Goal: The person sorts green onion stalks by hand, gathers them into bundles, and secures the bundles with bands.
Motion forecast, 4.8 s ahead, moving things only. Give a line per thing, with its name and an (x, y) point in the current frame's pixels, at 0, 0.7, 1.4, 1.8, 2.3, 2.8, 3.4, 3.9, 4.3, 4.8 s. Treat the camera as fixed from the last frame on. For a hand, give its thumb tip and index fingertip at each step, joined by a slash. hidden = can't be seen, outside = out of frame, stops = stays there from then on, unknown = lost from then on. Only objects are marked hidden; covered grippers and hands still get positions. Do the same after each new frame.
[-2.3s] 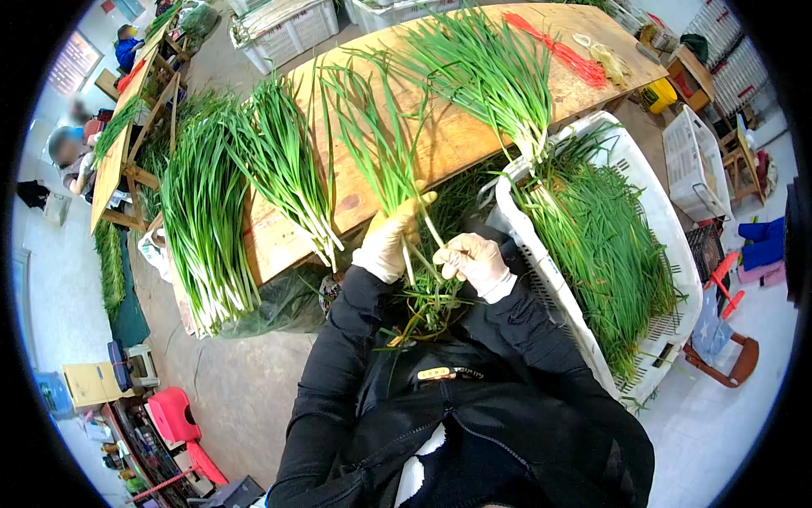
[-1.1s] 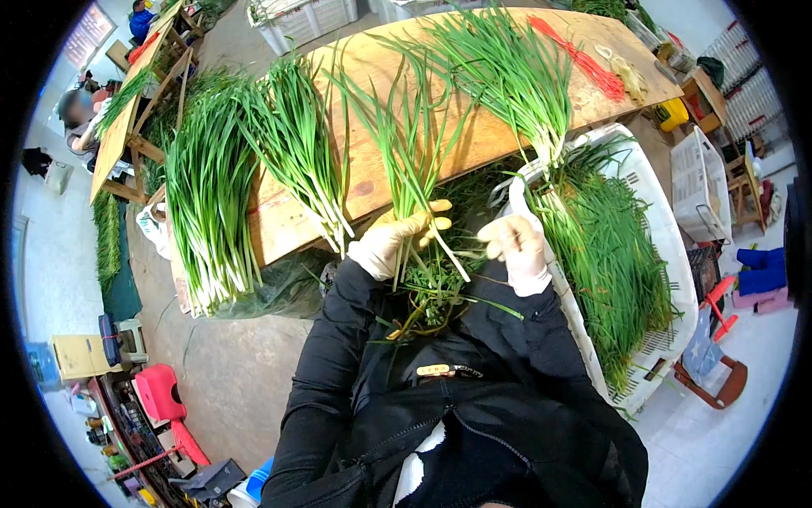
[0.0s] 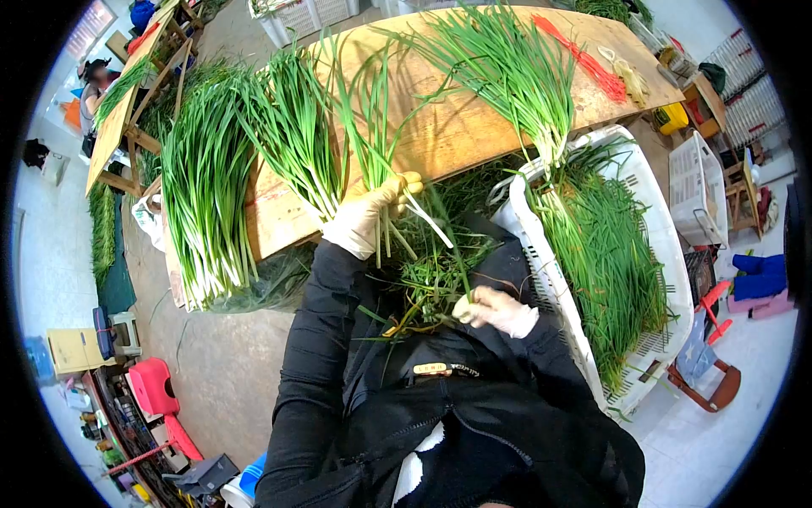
small handful of green onions: (373, 146) (387, 122) (321, 135) hidden hidden hidden hidden hidden hidden hidden
medium bunch of green onions: (297, 140) (297, 140) (283, 123) (283, 125) (344, 151) (352, 176) (495, 311) (585, 263) (588, 52) (363, 182)
left hand: (399, 178)/(409, 176) (418, 155)/(421, 151) (354, 173)/(290, 149) (318, 187)/(278, 148) (369, 222)/(342, 194) (398, 253)/(365, 214) (331, 164)/(314, 136) (367, 186)/(360, 180) (423, 327)/(445, 259) (395, 262)/(413, 235)
right hand: (467, 308)/(462, 309) (433, 272)/(437, 271) (421, 283)/(424, 278) (404, 231)/(392, 224) (366, 274)/(360, 252) (377, 296)/(372, 294) (578, 344)/(569, 330) (694, 345)/(679, 293) (594, 234)/(557, 219) (401, 321)/(387, 321)

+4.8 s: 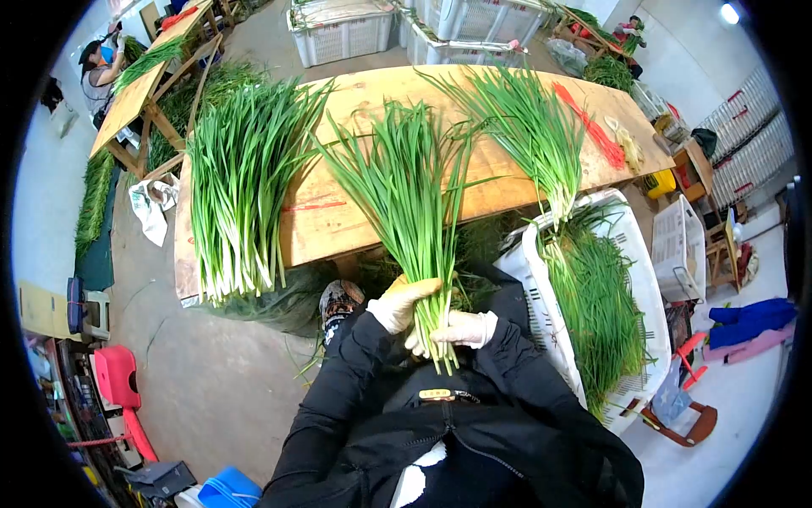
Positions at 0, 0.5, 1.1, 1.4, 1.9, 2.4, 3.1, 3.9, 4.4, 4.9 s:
medium bunch of green onions: (414, 210) (411, 186) (456, 78) (477, 68) (442, 149) (421, 173) (421, 175) (427, 178) (425, 179) (423, 186)
single green onion leaf: hidden hidden hidden hidden hidden hidden hidden hidden (562, 314) (478, 298)
left hand: (437, 284)/(446, 265) (468, 257)/(463, 240) (483, 50)/(476, 25) (486, 15)/outside (452, 225)/(448, 226) (443, 222)/(460, 226) (436, 223)/(459, 230) (459, 224)/(467, 229) (453, 228)/(468, 231) (436, 245)/(467, 237)
right hand: (433, 339)/(413, 340) (422, 325)/(440, 263) (416, 177)/(424, 163) (434, 175)/(438, 165) (428, 237)/(424, 230) (448, 314)/(449, 285) (571, 394)/(568, 393) (525, 328)/(528, 315) (644, 359)/(643, 365) (510, 313)/(514, 280)

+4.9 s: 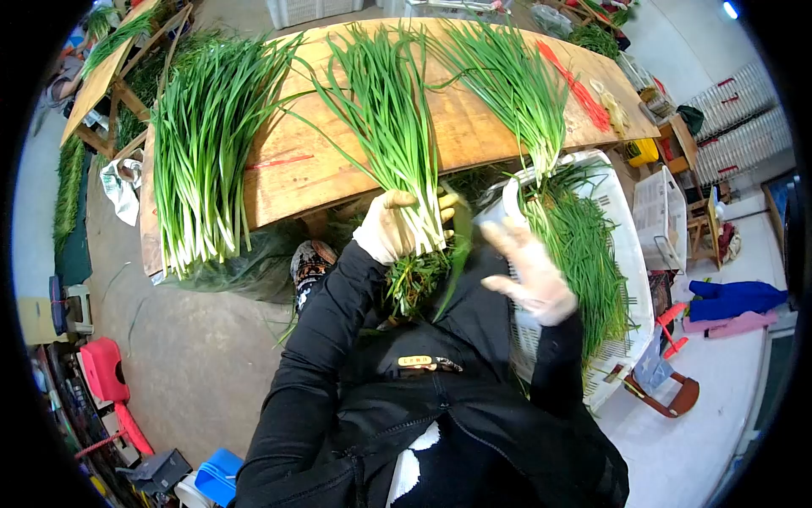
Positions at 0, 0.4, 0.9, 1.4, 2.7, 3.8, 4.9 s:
medium bunch of green onions: (396, 133) (393, 132) (384, 130) (374, 132) outside (181, 125) hidden
left hand: (411, 197)/(445, 189) (408, 199)/(442, 194) (415, 206)/(420, 196) (406, 210)/(413, 200) (376, 145)/(352, 95) (170, 162)/(150, 125) (218, 195)/(219, 161)
right hand: (494, 271)/(498, 235) (423, 228)/(432, 233) (444, 224)/(440, 231) (430, 234)/(417, 247) (345, 41)/(347, 2) (160, 115)/(154, 115) (290, 179)/(303, 164)

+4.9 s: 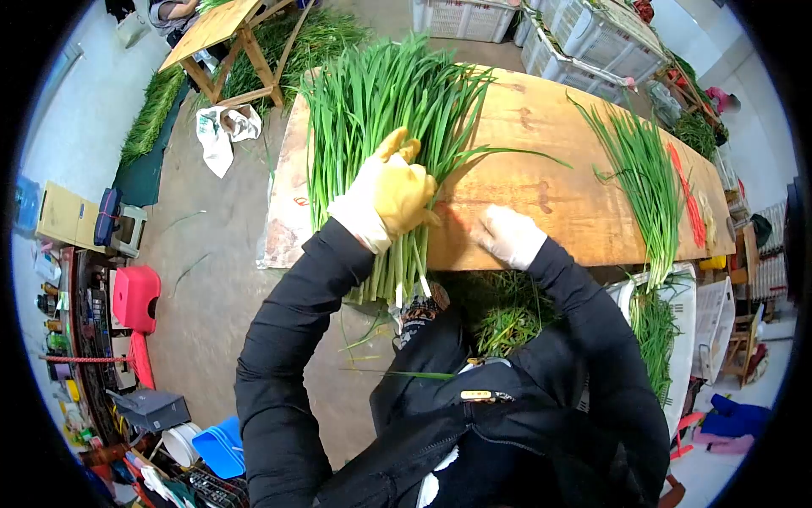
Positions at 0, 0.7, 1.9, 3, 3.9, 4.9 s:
large bundle of green onions: (378, 152) (378, 152) (378, 152) (404, 162) (393, 182) (392, 198)
red band: (454, 218) (440, 200) (447, 173) (383, 192) (379, 217) (365, 230)
left hand: (414, 226)/(424, 190) (430, 206)/(430, 199) (295, 202)/(293, 194) (367, 205)/(363, 204) (363, 237)/(363, 233) (339, 236)/(343, 232)
right hand: (478, 231)/(493, 220) (446, 218)/(443, 181) (438, 189)/(438, 188) (397, 214)/(387, 197) (389, 234)/(396, 236) (369, 234)/(372, 230)

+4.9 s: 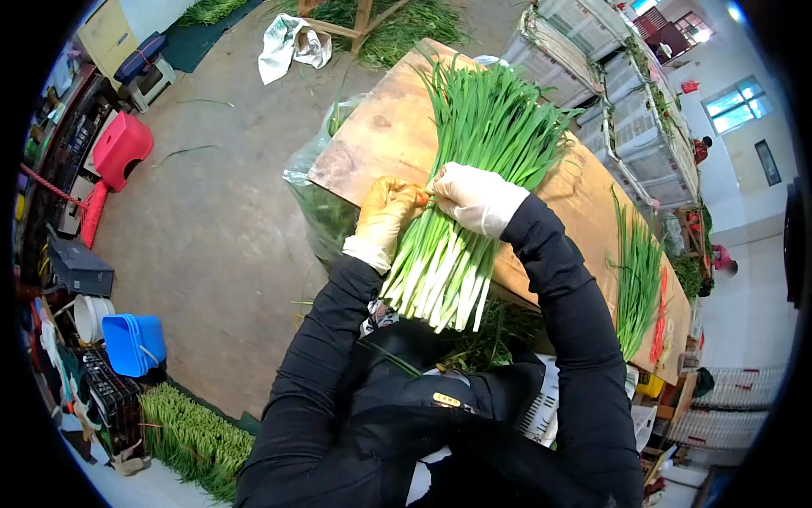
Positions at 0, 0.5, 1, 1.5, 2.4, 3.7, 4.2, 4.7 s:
large bundle of green onions: (472, 184) (469, 182) (470, 182) (473, 183) (473, 182) (527, 182) (531, 179) (540, 176)
red band: (424, 198) (426, 199) (428, 201) (432, 200) (440, 188) (477, 184) (500, 209) (508, 199)
left hand: (410, 188)/(413, 187) (423, 207)/(415, 187) (424, 210)/(416, 187) (427, 207)/(415, 183) (426, 204)/(437, 194) (446, 252)/(470, 157) (477, 231)/(487, 161) (488, 212)/(493, 195)
right hand: (443, 202)/(443, 200) (443, 201)/(442, 199) (442, 204)/(441, 200) (443, 207)/(445, 205) (443, 209)/(442, 199) (485, 183)/(494, 159) (504, 202)/(505, 178) (514, 205)/(513, 184)

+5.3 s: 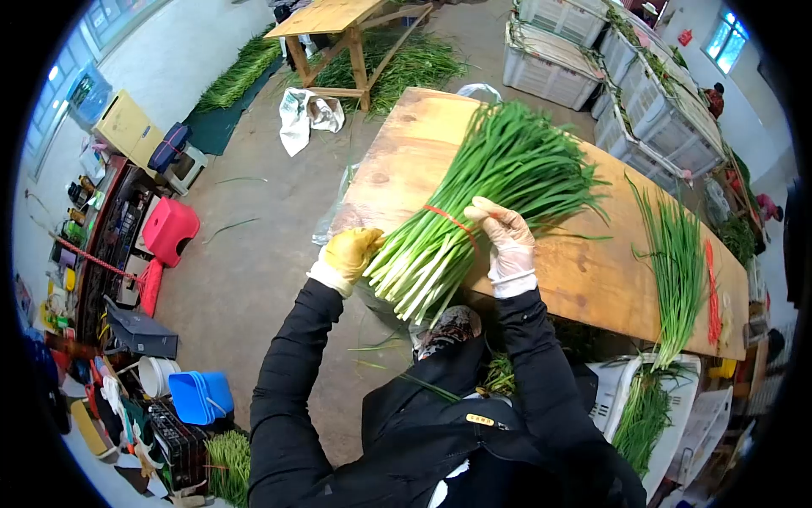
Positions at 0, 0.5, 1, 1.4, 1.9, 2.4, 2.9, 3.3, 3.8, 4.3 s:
large bundle of green onions: (476, 197) (468, 198) (503, 185) (521, 187) (516, 185) (491, 191) (610, 105) (605, 127) (594, 92) (580, 177)
red band: (449, 217) (422, 217) (453, 217) (450, 224) (448, 231) (446, 236) (572, 203) (550, 236) hidden hidden
left hand: (381, 243)/(379, 240) (365, 250)/(370, 248) (459, 244)/(449, 188) (455, 237)/(464, 207) (463, 258)/(468, 202) (433, 213)/(412, 190) (586, 166)/(578, 138) (555, 243)/(545, 182) (539, 237)/(552, 190) (539, 268)/(534, 211)
right hand: (485, 220)/(484, 205) (438, 218)/(431, 199) (459, 213)/(455, 195) (465, 230)/(460, 221) (472, 225)/(465, 206) (532, 254)/(502, 253) (622, 164)/(606, 129) (592, 252)/(614, 198) (548, 224)/(563, 187) (553, 239)/(551, 208)

